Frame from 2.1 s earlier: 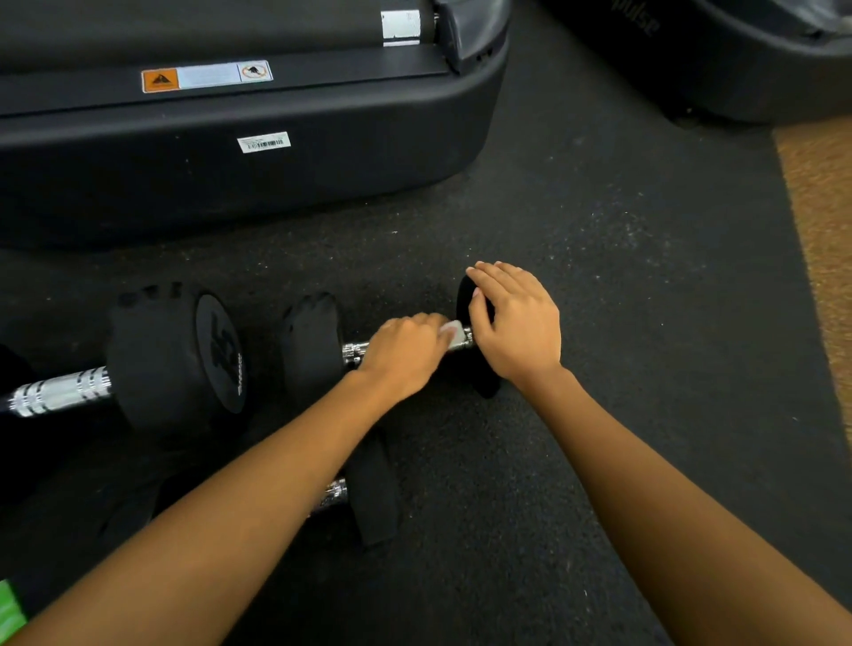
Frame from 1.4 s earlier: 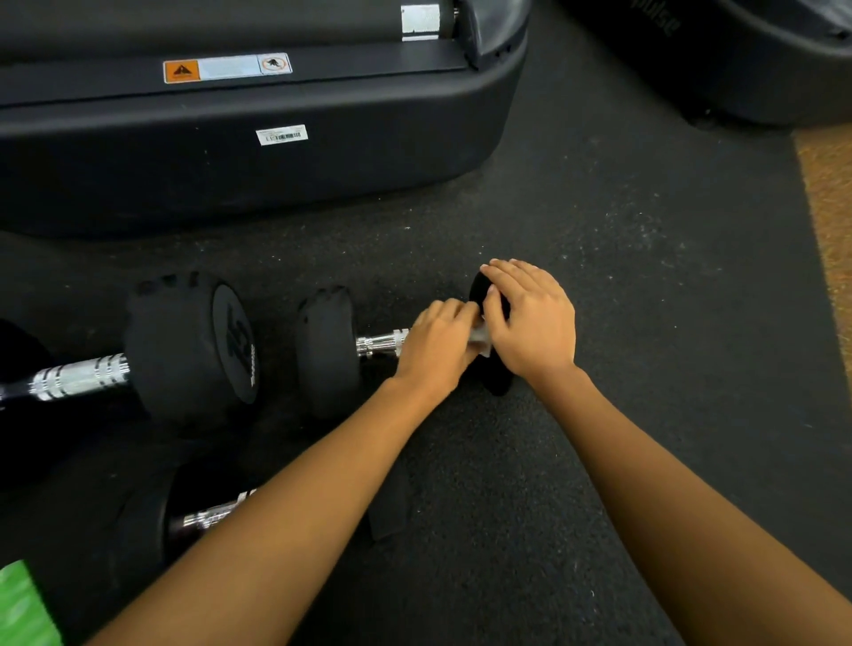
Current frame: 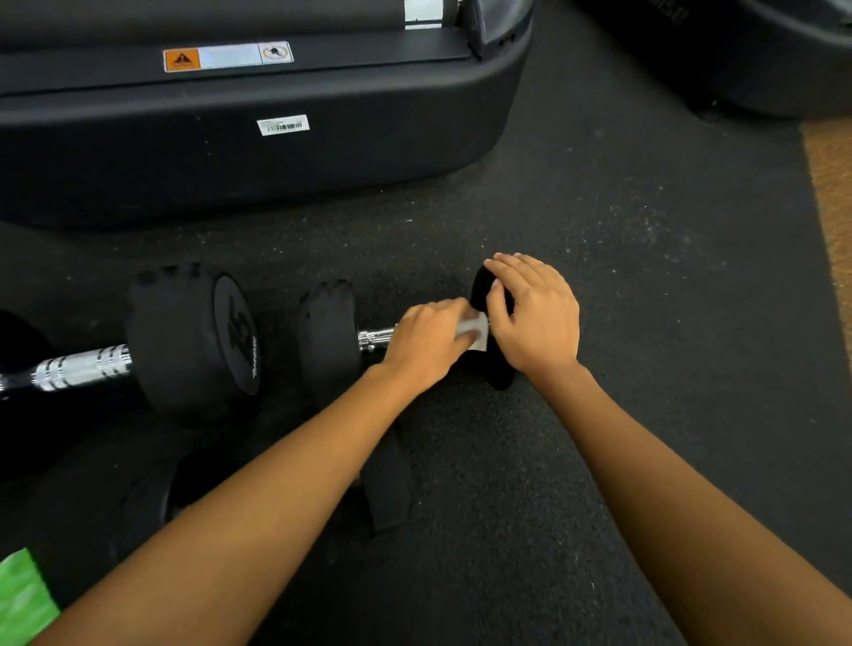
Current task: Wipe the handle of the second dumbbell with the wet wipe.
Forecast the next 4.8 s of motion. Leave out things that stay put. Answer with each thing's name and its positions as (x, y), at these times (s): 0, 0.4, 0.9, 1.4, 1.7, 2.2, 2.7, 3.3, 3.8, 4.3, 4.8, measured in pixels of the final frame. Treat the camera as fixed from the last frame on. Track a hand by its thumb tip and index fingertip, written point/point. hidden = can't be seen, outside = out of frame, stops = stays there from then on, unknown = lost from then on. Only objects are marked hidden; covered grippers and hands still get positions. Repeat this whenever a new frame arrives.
left hand: (473, 331)/(469, 315) (471, 336)/(476, 302) (465, 321)/(470, 311) (449, 311)/(447, 306) (477, 311)/(469, 312) (469, 315)/(463, 311) (475, 331)/(469, 310) (468, 356)/(473, 328) (468, 312)/(455, 313) (467, 304)/(455, 312) (479, 314)/(471, 314)

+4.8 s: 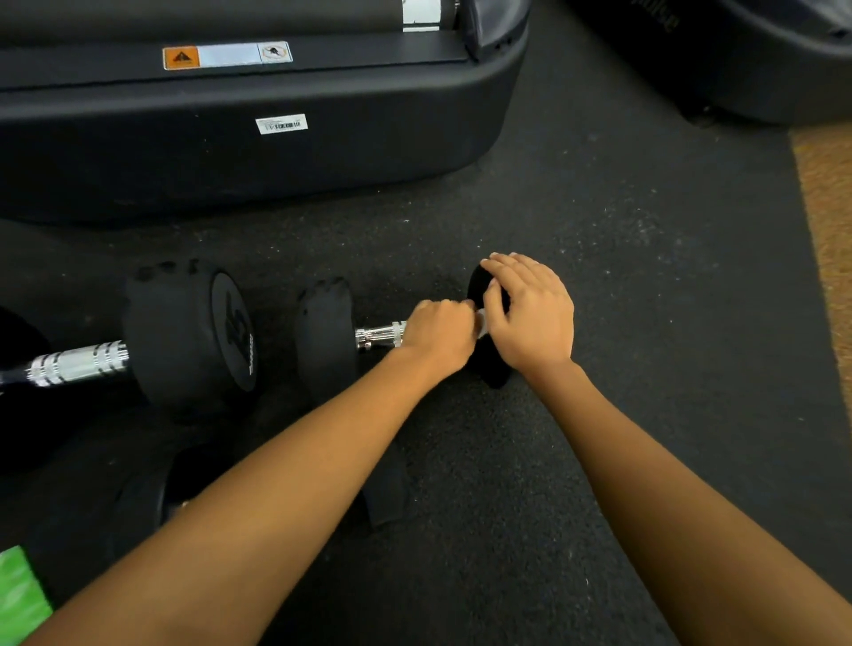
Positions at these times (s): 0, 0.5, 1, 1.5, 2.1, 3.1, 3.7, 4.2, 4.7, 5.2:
white wet wipe: (481, 324) (475, 334) (469, 334) (458, 325) (477, 315) (469, 331) (473, 334) (474, 333) (469, 319) (481, 319)
left hand: (475, 313)/(467, 313) (471, 336)/(473, 307) (454, 350)/(461, 318) (458, 317)/(445, 309) (468, 305)/(452, 318) (466, 333)/(466, 311) (453, 353)/(464, 323) (472, 337)/(476, 308) (459, 303)/(443, 321) (475, 307)/(457, 319)

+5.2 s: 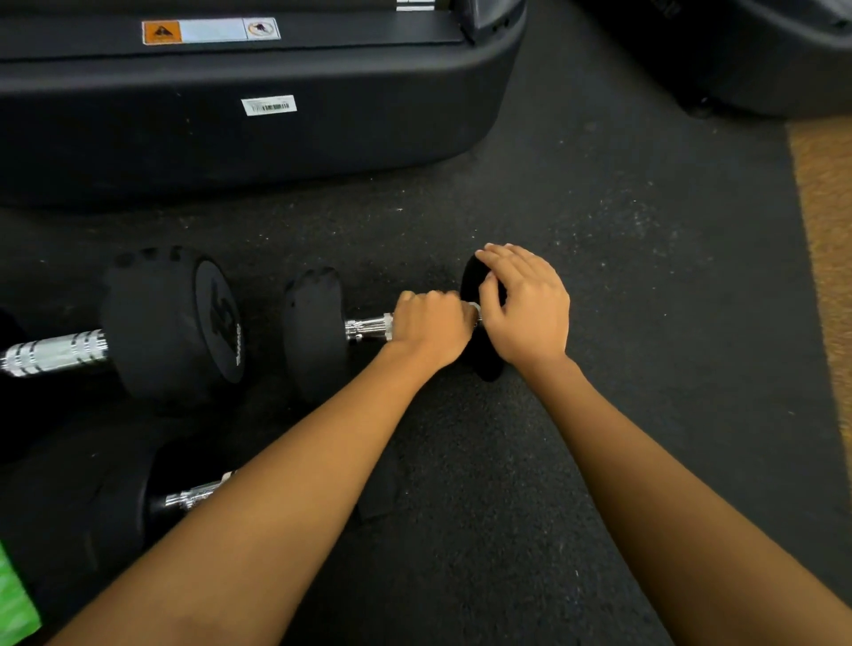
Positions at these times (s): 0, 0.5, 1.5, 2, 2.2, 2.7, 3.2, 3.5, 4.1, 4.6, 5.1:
white wet wipe: (474, 310) (474, 313) (462, 309) (469, 308) (468, 321) (449, 324) (451, 313) (474, 308) (465, 322) (448, 321) (231, 422)
left hand: (468, 298)/(450, 310) (469, 300)/(454, 307) (454, 295)/(437, 305) (467, 295)/(443, 300) (467, 321)/(460, 305) (442, 339)/(447, 311) (447, 305)/(439, 300) (469, 296)/(455, 312) (465, 319)/(464, 302) (451, 321)/(454, 309) (246, 421)/(246, 413)
right hand: (492, 269)/(483, 251) (493, 270)/(483, 251) (492, 271)/(482, 251) (492, 269)/(483, 251) (493, 270)/(483, 251) (492, 272)/(484, 251) (494, 270)/(483, 251) (492, 271)/(483, 251) (494, 272)/(484, 252) (490, 271)/(482, 251) (318, 348)/(308, 353)

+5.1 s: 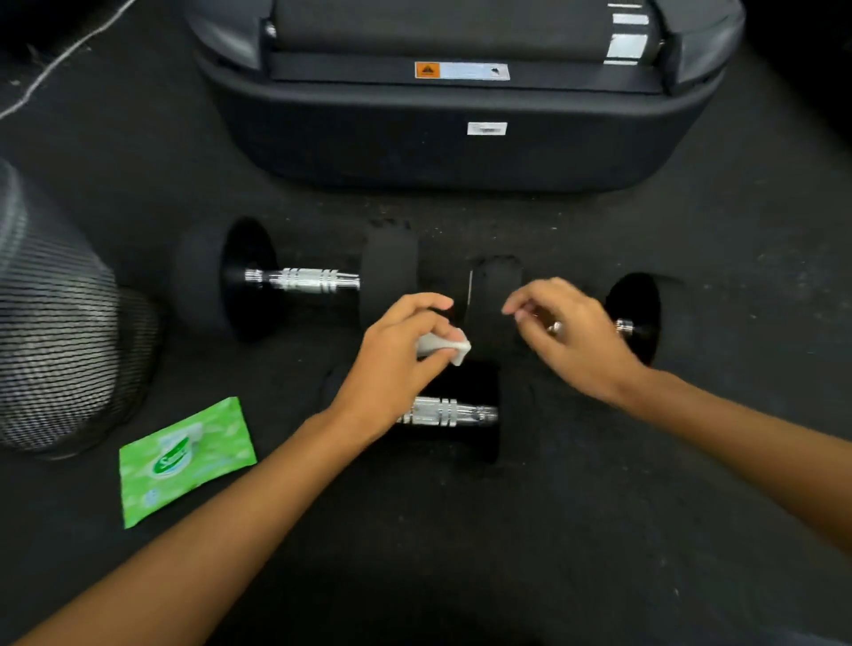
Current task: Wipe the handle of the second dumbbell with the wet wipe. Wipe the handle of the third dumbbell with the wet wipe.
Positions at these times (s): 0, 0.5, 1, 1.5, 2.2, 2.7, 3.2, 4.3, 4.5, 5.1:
white wet wipe: (443, 346) (376, 385) (377, 392) (380, 404) (375, 408) (400, 407) (373, 398) (376, 409) (388, 409) (374, 409)
left hand: (452, 349)/(455, 343) (385, 402)/(387, 361) (346, 390)/(355, 369) (358, 375)/(366, 354) (352, 373)/(361, 356) stops
right hand: (517, 309)/(506, 312) (392, 382)/(393, 379) (401, 378)/(401, 371) (399, 387)/(387, 375) (385, 397)/(390, 389) (404, 416)/(409, 394) (373, 384)/(388, 400) (383, 414)/(376, 395) (389, 414)/(394, 397) (382, 403)/(381, 390)

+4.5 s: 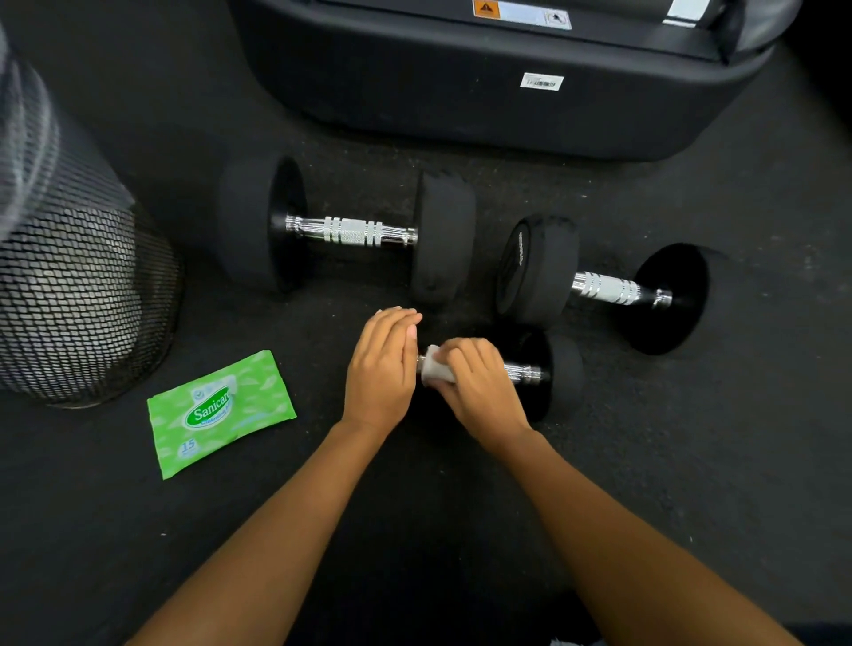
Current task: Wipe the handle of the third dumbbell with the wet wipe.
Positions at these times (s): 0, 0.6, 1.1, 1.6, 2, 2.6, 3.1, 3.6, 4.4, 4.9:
white wet wipe: (435, 368) (422, 367) (422, 357) (428, 367) (429, 368) (446, 365) (433, 363) (427, 363) (435, 367) (436, 366)
right hand: (436, 373)/(443, 355) (433, 361)/(427, 348) (430, 349)/(428, 370) (437, 365)/(430, 348) (431, 373)/(430, 354) (440, 368)/(449, 351) (447, 356)/(442, 343) (440, 359)/(436, 351) (444, 371)/(438, 346) (442, 378)/(442, 359)

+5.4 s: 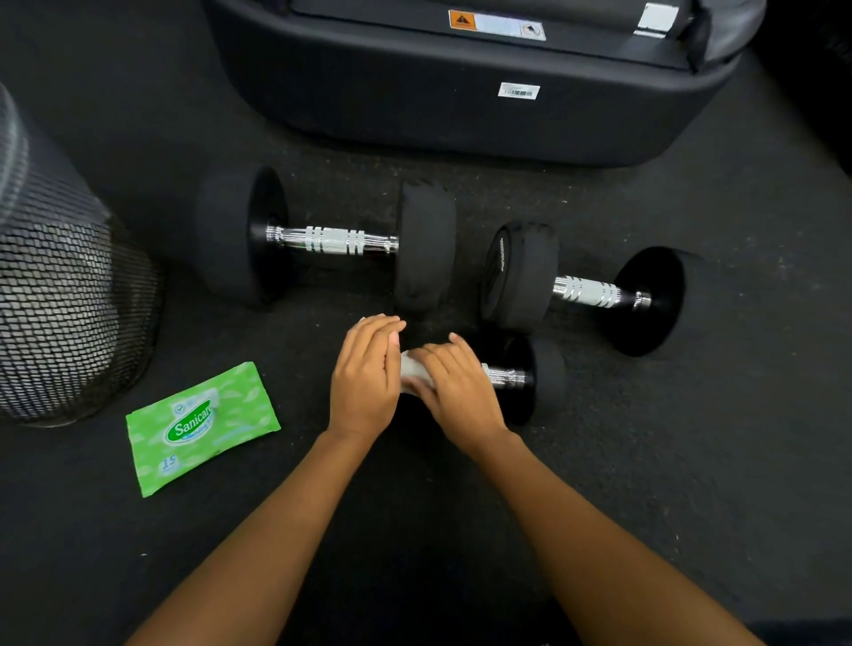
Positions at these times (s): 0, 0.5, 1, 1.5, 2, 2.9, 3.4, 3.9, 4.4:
right hand: (413, 371)/(416, 353) (441, 377)/(437, 349) (445, 359)/(441, 357) (429, 371)/(419, 352) (419, 382)/(409, 355) (434, 377)/(427, 351) (427, 364)/(419, 350) (421, 380)/(412, 353) (430, 383)/(431, 364)

